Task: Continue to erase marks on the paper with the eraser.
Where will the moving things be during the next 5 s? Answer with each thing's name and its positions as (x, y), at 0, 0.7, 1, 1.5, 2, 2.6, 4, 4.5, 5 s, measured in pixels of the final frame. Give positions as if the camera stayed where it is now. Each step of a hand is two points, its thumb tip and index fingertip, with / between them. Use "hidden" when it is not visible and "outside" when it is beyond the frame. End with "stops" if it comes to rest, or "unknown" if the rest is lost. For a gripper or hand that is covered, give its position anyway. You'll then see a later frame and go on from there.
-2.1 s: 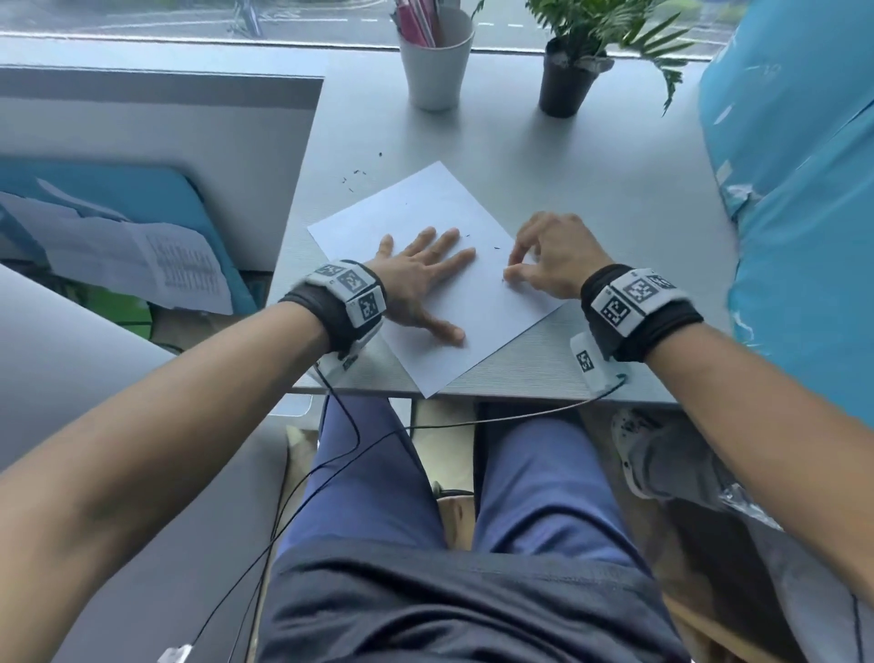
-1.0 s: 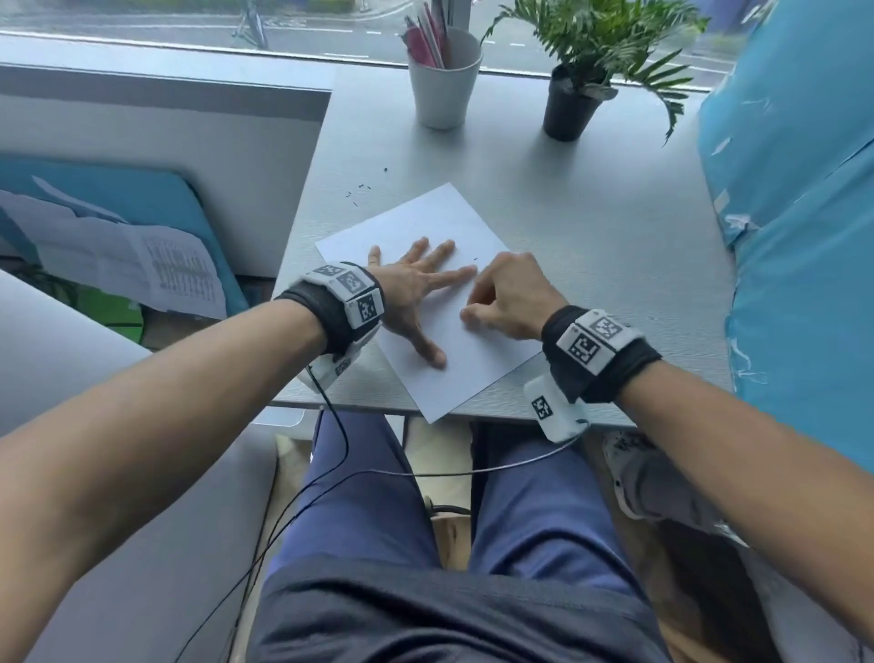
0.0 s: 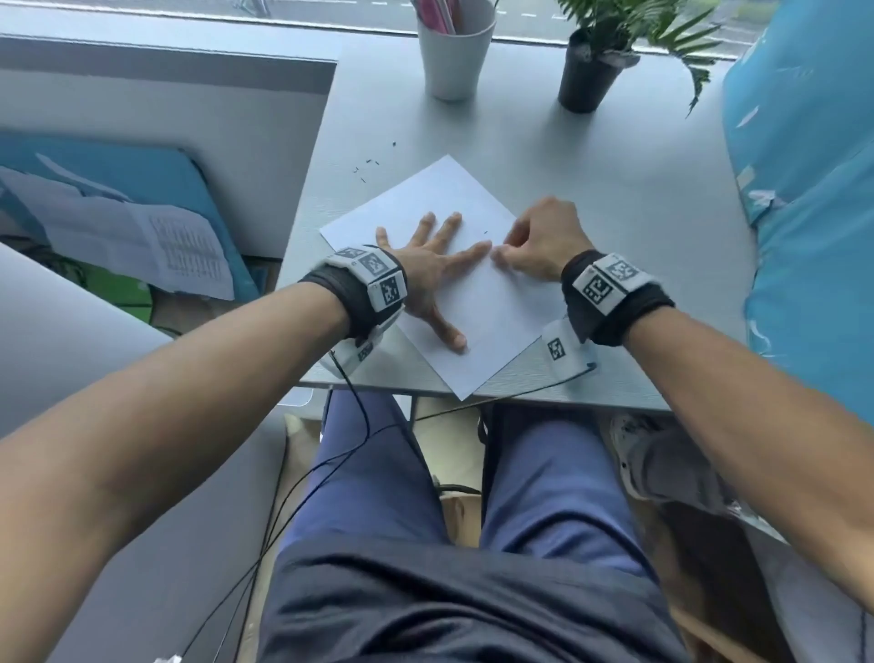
left hand: (466, 356)/(485, 242) (463, 360)/(486, 243) (464, 359)/(487, 243) (452, 330)/(483, 239) (450, 328)/(480, 231) (450, 329)/(480, 231) (458, 340)/(471, 230) (457, 342)/(472, 229) (454, 351)/(472, 233)
right hand: (491, 254)/(503, 259) (477, 295)/(486, 296) (475, 307)/(485, 306) (509, 262)/(516, 260) (478, 258)/(486, 264) (475, 261)/(485, 263) (476, 245)/(486, 248) (466, 274)/(479, 280) (464, 289)/(472, 292)

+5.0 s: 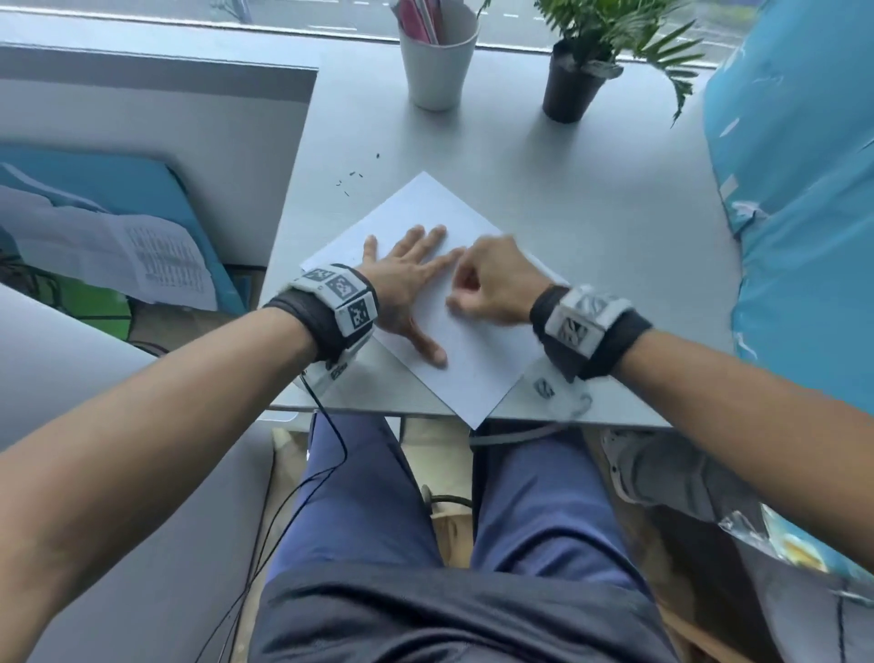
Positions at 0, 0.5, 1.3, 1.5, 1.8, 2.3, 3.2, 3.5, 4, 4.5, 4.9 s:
left hand: (443, 368)/(460, 246) (442, 367)/(461, 245) (429, 350)/(460, 240) (431, 351)/(461, 239) (430, 352)/(461, 238) (432, 353)/(462, 240) (433, 357)/(460, 240) (436, 356)/(461, 240) (435, 355)/(453, 232) (438, 357)/(456, 233) (435, 355)/(446, 227)
right hand: (452, 305)/(461, 307) (478, 261)/(487, 262) (477, 250)/(482, 252) (446, 309)/(452, 311) (444, 315)/(455, 319) (457, 289)/(469, 294) (471, 257)/(480, 262) (469, 254)/(476, 258) (457, 277)/(473, 284) (439, 306)/(452, 310) (447, 292)/(460, 295)

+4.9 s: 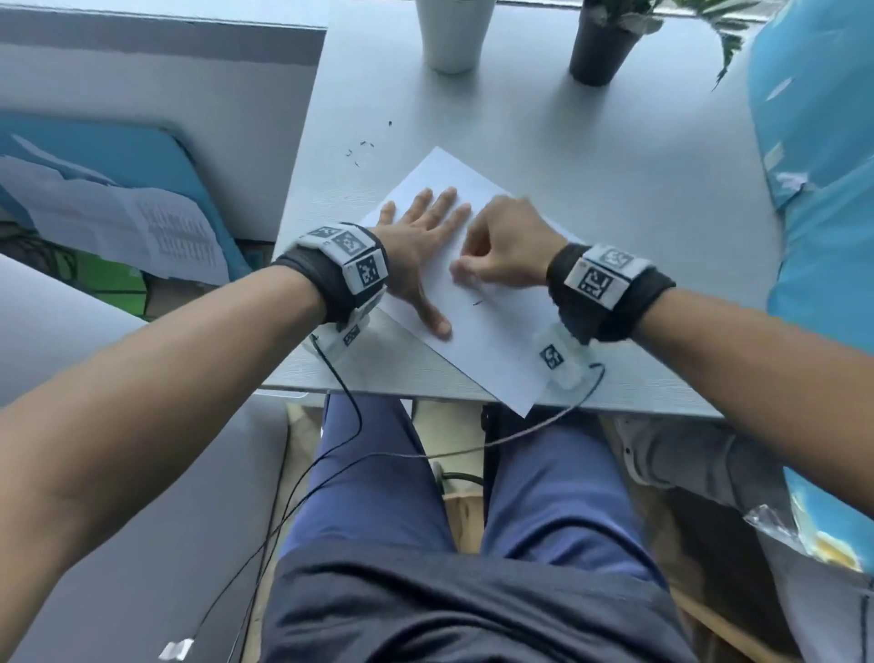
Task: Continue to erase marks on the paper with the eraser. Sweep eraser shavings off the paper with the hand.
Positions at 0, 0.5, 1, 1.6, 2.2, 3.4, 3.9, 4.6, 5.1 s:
small white eraser: hidden hidden hidden hidden (546, 259) hidden hidden (582, 261) (581, 263)
left hand: (448, 340)/(462, 204) (451, 343)/(461, 204) (453, 339)/(457, 199) (450, 339)/(451, 198) (454, 331)/(463, 207) (481, 345)/(492, 230) (481, 345)/(492, 227) (452, 264)/(430, 186) (481, 265)/(488, 202)
right hand: (461, 274)/(475, 277) (457, 257)/(467, 262) (469, 216)/(481, 220) (457, 251)/(469, 255) (541, 254)/(557, 254) (498, 244)/(507, 241) (485, 291)/(493, 294) (556, 282)/(566, 281) (560, 282)/(565, 281)

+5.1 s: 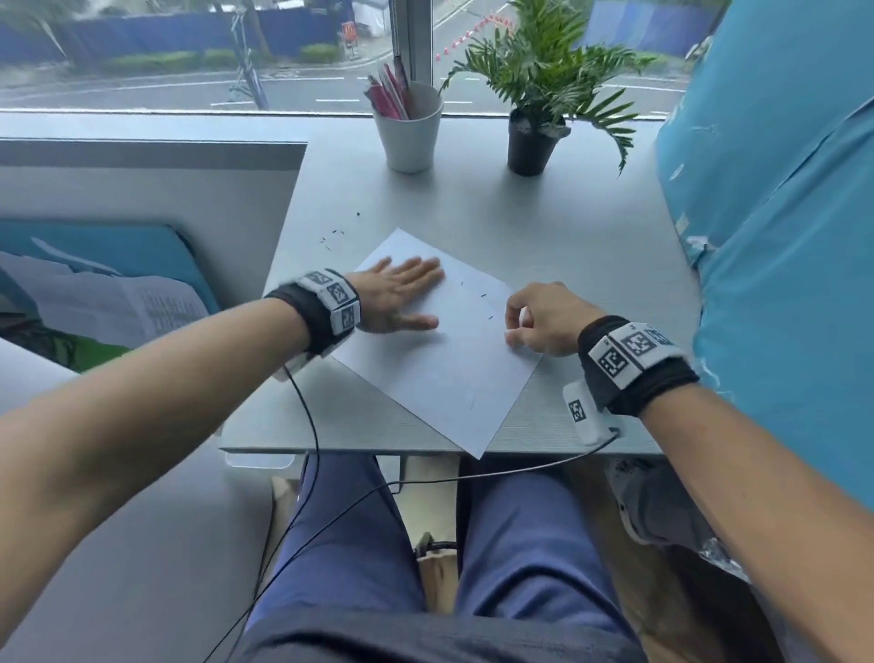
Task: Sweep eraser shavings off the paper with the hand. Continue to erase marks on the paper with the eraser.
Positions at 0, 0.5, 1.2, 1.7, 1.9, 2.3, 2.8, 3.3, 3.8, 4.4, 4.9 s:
white sheet of paper: (434, 329) (434, 329) (434, 329) (434, 329) (434, 329) (458, 331) (468, 345) stops
left hand: (436, 325)/(442, 271) (449, 307)/(453, 252) (446, 309)/(449, 253) (414, 297)/(399, 237) (426, 388)/(436, 314) (442, 419)/(439, 323) (422, 382)/(415, 283) (422, 383)/(419, 280) (429, 383)/(423, 281) (427, 400)/(424, 281) (429, 400)/(436, 285)
right hand: (508, 336)/(512, 335) (505, 336)/(512, 333) (507, 333)/(513, 330) (515, 330)/(517, 325) (515, 332)/(518, 329) (539, 358)/(538, 360) (480, 336)/(482, 336) (412, 332)/(418, 333) (415, 329)/(428, 333) (416, 339)/(429, 344) (434, 304)/(443, 306)

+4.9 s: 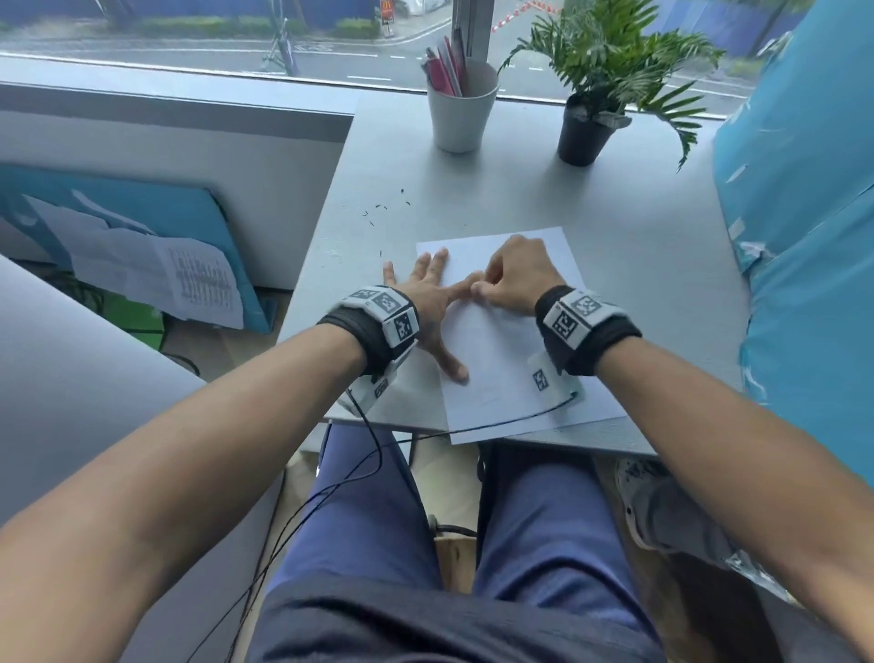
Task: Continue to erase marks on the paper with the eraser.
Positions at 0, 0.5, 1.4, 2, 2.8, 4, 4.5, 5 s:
left hand: (464, 385)/(479, 271) (465, 386)/(478, 270) (463, 388)/(478, 269) (463, 389)/(477, 268) (454, 392)/(476, 270) (464, 404)/(469, 280) stops
right hand: (477, 289)/(485, 292) (473, 309)/(484, 314) (481, 304)/(494, 308) (480, 308)/(491, 310) (514, 298)/(522, 298) (476, 310)/(486, 313) (461, 368)/(474, 372) (484, 311)/(494, 313)

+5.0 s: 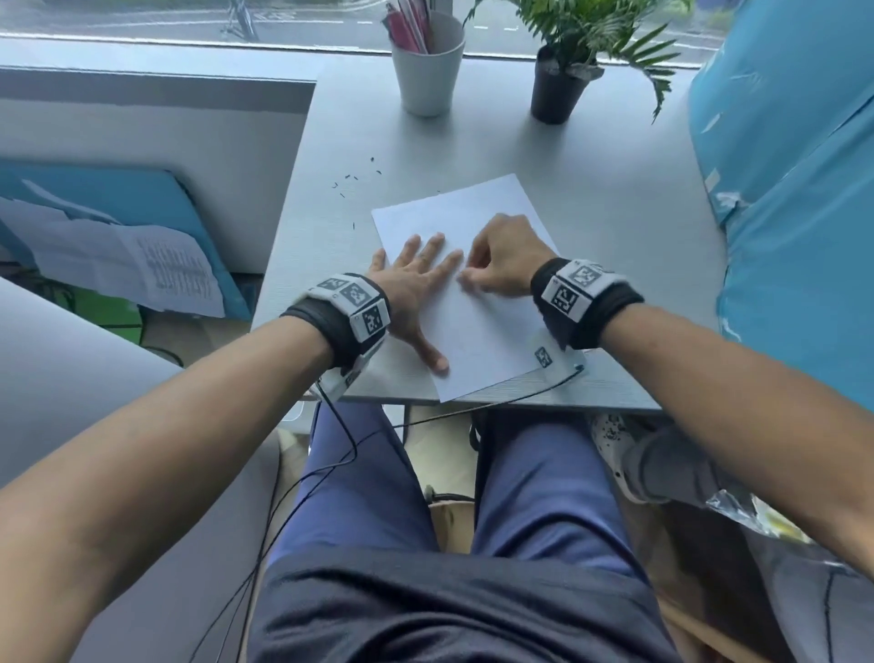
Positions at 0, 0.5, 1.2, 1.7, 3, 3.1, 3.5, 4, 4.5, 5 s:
white sheet of paper: (481, 280) (481, 280) (481, 280) (470, 265) stops
right hand: (461, 277)/(472, 278) (445, 357)/(458, 357) (464, 323)/(474, 323) (468, 272)/(480, 272) (434, 347)/(445, 345) (444, 310)/(455, 310) (446, 298)/(457, 298) (444, 325)/(456, 325) (446, 337)/(453, 336) (458, 290)/(464, 290)

